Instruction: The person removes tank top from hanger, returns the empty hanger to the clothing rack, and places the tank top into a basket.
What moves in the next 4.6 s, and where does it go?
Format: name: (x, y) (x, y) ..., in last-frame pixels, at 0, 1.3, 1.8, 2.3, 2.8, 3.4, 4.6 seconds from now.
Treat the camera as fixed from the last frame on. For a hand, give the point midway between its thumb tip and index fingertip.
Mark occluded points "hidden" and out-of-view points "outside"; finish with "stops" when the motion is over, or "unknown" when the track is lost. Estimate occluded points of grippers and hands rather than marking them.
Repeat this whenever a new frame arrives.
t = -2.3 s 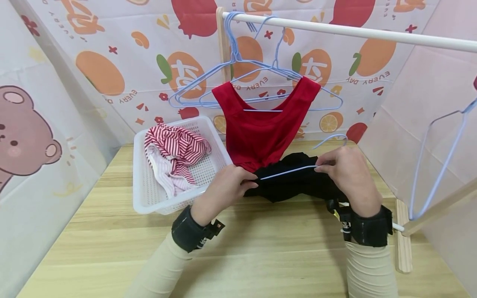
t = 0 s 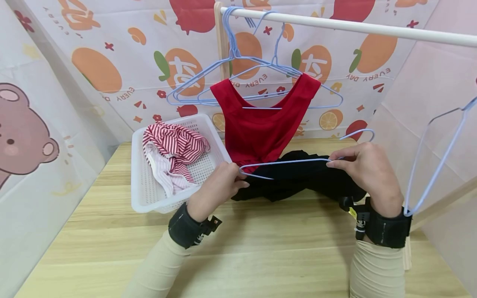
light blue wire hanger: (326, 161) (301, 181) (298, 176) (301, 174) (308, 170) (315, 162) (317, 161)
left hand: (235, 184) (243, 187) (244, 190) (243, 190) (243, 191) (243, 190) (247, 197)
right hand: (317, 162) (290, 176) (287, 172) (291, 172) (300, 167) (305, 155) (305, 153)

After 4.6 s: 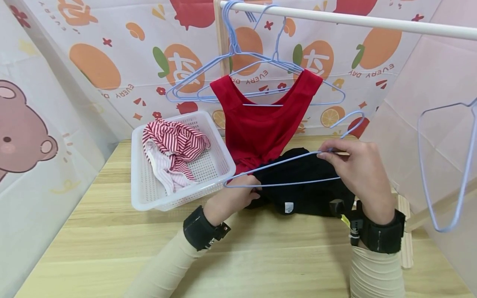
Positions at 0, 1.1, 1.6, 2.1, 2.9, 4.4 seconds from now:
light blue wire hanger: (319, 160) (319, 161) (319, 161) (320, 160) (319, 161) (346, 128)
left hand: (247, 195) (247, 196) (228, 192) (194, 192) (170, 199) (170, 199)
right hand: (307, 152) (307, 153) (307, 153) (307, 153) (307, 152) (333, 118)

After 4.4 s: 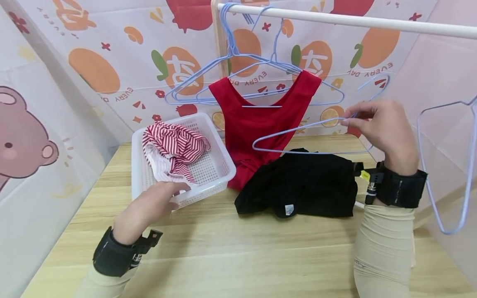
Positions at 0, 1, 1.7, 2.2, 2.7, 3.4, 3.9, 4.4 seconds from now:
light blue wire hanger: (345, 128) (366, 86) (369, 79) (364, 91) (368, 93) (368, 105) stops
right hand: (332, 118) (356, 79) (360, 65) (348, 80) (349, 84) (374, 70) (365, 96) (349, 128)

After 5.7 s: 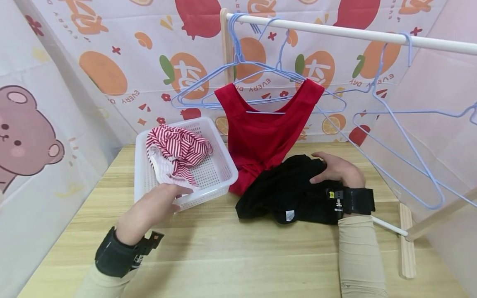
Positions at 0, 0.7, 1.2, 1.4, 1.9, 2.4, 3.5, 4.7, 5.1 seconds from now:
black tank top: (295, 191) (295, 191) (294, 191) (295, 192) (296, 190) (293, 188) (283, 190) (278, 190) (275, 192)
right hand: (299, 168) (291, 179) (296, 182) (298, 179) (301, 174) (298, 170) (296, 167) (287, 165) (283, 165)

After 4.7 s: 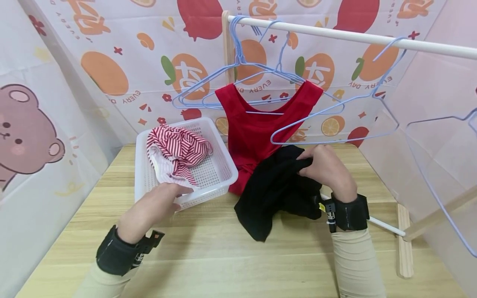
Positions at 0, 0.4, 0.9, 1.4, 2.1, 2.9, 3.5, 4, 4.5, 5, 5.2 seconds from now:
black tank top: (279, 189) (276, 190) (273, 190) (263, 188) (254, 182) (239, 169) (226, 159) (213, 150) (204, 144) stops
right hand: (286, 165) (283, 165) (277, 164) (269, 161) (251, 152) (228, 134) (215, 117) (204, 103) (195, 99) (193, 100) (192, 101)

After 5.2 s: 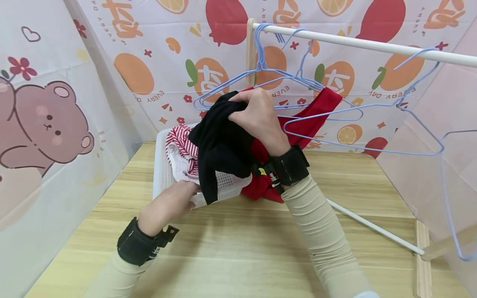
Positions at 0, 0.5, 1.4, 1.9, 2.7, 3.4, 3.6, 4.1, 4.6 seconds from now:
black tank top: (221, 144) (219, 140) (209, 144) (207, 149) (208, 158) (208, 163) (207, 165) stops
right hand: (215, 103) (214, 101) (202, 105) (197, 112) (195, 126) (193, 140) (193, 145) (196, 154) (196, 160)

